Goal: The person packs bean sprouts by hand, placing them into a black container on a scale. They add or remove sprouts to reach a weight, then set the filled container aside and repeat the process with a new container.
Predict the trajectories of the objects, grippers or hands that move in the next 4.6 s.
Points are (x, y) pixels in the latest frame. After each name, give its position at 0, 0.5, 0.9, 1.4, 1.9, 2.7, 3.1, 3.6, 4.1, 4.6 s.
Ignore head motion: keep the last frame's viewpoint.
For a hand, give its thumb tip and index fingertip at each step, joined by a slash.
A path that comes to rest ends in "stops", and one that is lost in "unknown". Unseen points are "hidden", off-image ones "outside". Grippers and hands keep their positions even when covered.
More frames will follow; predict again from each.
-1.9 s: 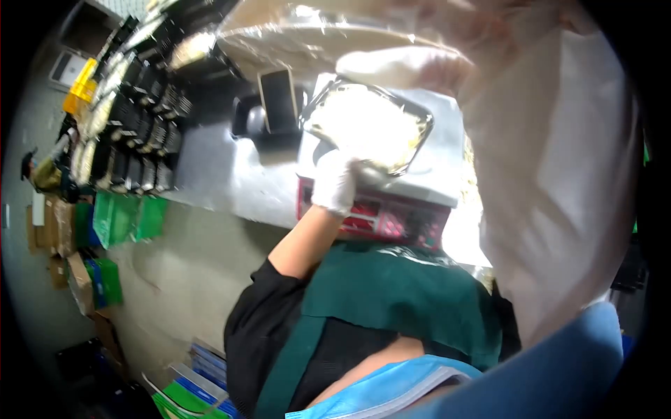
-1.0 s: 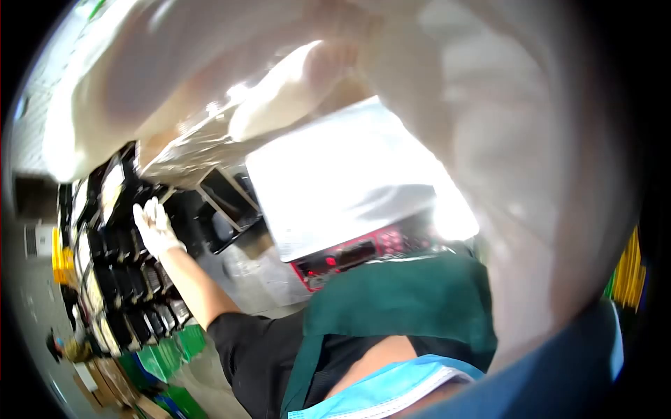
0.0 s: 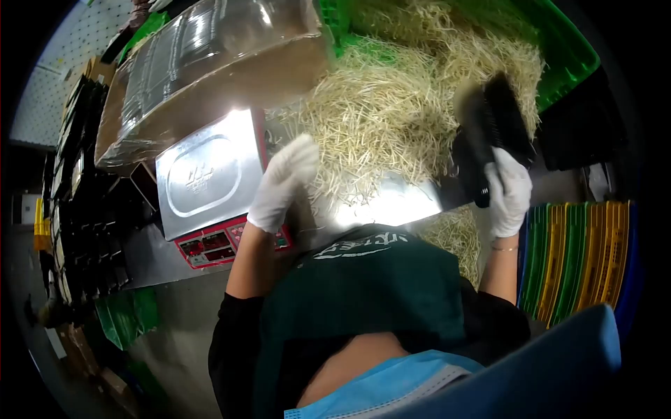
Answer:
black plastic container: (496, 120) (207, 165) stops
bunch of bean sprouts: hidden hidden hidden (364, 123) (360, 121) (368, 119) (372, 112) (354, 164) (371, 161) (376, 144)
left hand: (312, 170)/(307, 136) (165, 191)/(166, 184) (339, 144)/(311, 90) (330, 140)/(330, 122) (320, 143)/(310, 125) (338, 122)/(311, 96) (351, 146)/(354, 117) (339, 179)/(339, 138) (366, 183)/(344, 129) (343, 152)/(346, 115)
right hand: (480, 170)/(485, 154) (350, 98)/(340, 52) (362, 125)/(352, 112) (412, 113)/(394, 87) (396, 84)/(381, 84) (399, 106)/(407, 69) (394, 92)/(393, 62) (345, 139)/(359, 126) (371, 191)/(386, 127) (390, 158)/(385, 99)

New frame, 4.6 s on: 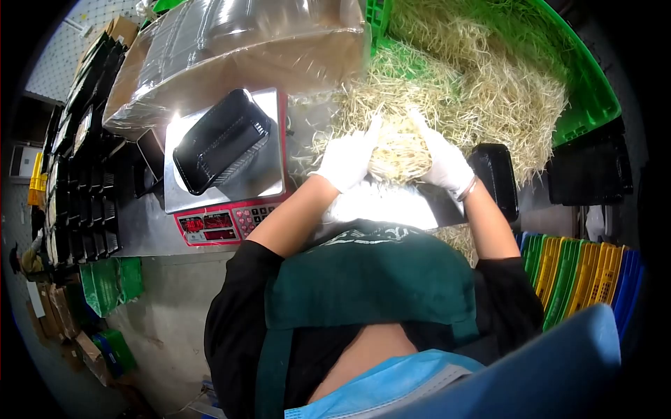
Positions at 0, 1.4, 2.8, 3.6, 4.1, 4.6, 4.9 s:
black plastic container: (221, 140) (218, 142) (245, 151) (240, 158) (252, 156) (188, 195) (183, 196)
bunch of bean sprouts: (398, 150) (358, 145) (233, 150) (220, 165) (244, 158) (188, 193) (182, 194)
left hand: (364, 152)/(374, 116) (219, 201)/(226, 186) (238, 162)/(204, 111) (212, 160)/(193, 116) (250, 168)/(243, 130) (187, 210)/(156, 169) (187, 210)/(153, 166)
right hand: (410, 166)/(415, 108) (358, 180)/(369, 121) (242, 173)/(230, 129) (240, 169)/(211, 126) (274, 143)/(251, 137) (297, 119)/(301, 104) (210, 154)/(186, 150)

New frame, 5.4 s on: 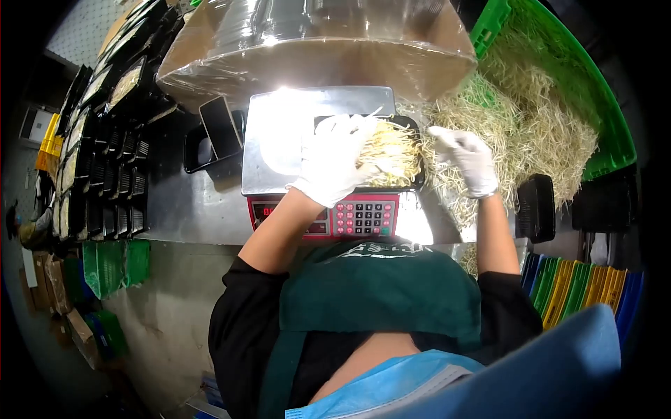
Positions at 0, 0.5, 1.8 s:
black plastic container: (370, 153) (361, 149) (347, 165)
bunch of bean sprouts: (380, 152) (367, 146) (348, 166)
left hand: (379, 165)/(373, 126) (373, 177)/(364, 121) (290, 138)/(239, 76)
right hand: (441, 135)/(436, 134) (352, 163)/(353, 116) (427, 111)/(427, 60)

